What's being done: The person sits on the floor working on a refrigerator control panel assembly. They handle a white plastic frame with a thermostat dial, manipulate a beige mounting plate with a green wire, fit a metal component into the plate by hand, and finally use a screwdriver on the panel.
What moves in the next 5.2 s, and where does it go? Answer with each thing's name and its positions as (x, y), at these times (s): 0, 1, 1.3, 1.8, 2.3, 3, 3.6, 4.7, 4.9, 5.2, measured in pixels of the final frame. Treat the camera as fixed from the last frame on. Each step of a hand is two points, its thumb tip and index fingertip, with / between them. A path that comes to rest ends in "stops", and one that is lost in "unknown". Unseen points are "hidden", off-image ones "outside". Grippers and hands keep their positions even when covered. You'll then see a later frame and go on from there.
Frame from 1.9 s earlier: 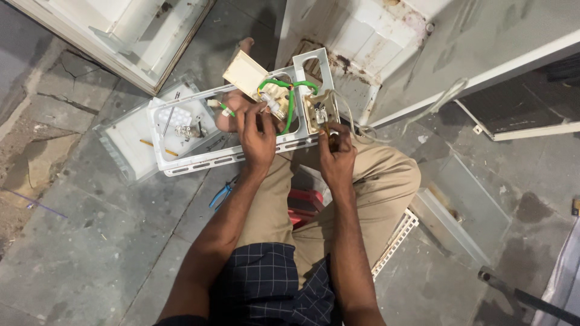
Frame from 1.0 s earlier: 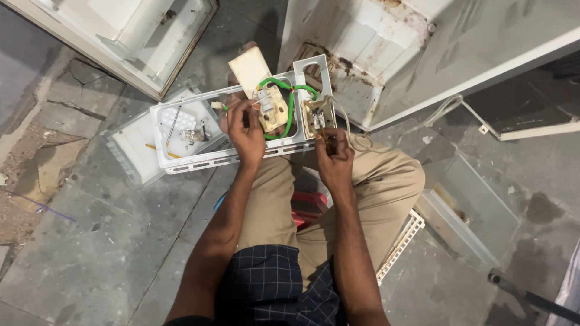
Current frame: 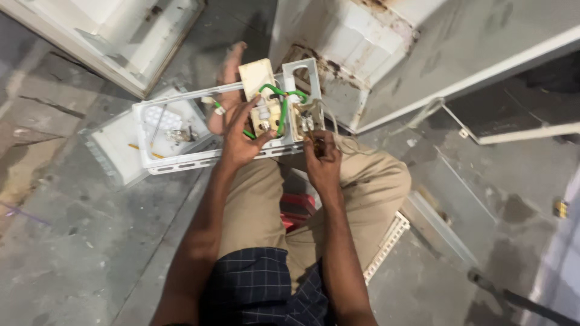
white plastic frame with thermostat dial: (230, 122) (221, 124) (218, 124) (221, 125) (257, 69) (216, 151) (232, 172) (216, 172) stops
beige mounting plate with green wire: (263, 101) (257, 94) (259, 95) (254, 86) (230, 37) hidden hidden (254, 92) stops
small amber-handled screwdriver: (314, 139) (309, 136) (331, 139) (327, 141) (326, 149) (332, 142) (342, 135) (301, 145) stops
left hand: (275, 135)/(259, 95) (293, 153)/(301, 122) (284, 148)/(309, 109) (287, 149)/(298, 111) (245, 113)/(234, 57) (193, 90)/(216, 50) (286, 121)/(280, 100) (289, 137)/(291, 127) (294, 136)/(298, 125) (290, 136)/(293, 127)
right hand: (307, 139)/(312, 138) (303, 134)/(305, 133) (320, 135)/(324, 136) (317, 135)/(320, 137) (317, 141)/(319, 141) (325, 136)/(324, 137) (341, 136)/(338, 133) (302, 151)/(304, 151) stops

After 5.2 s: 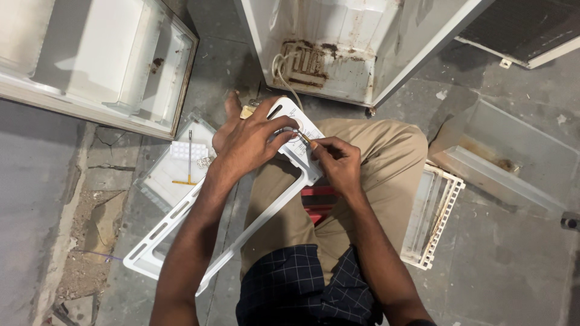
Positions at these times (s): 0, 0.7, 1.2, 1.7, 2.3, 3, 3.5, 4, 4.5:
small amber-handled screwdriver: (310, 142) (317, 141) (317, 140) (312, 143) (316, 135) (315, 136) (313, 131) stops
right hand: (315, 147)/(313, 144) (322, 145)/(324, 144) (324, 141)/(324, 141) (314, 155)/(319, 150) (327, 139)/(326, 136) (323, 137)/(326, 139) (322, 134)/(324, 134) stops

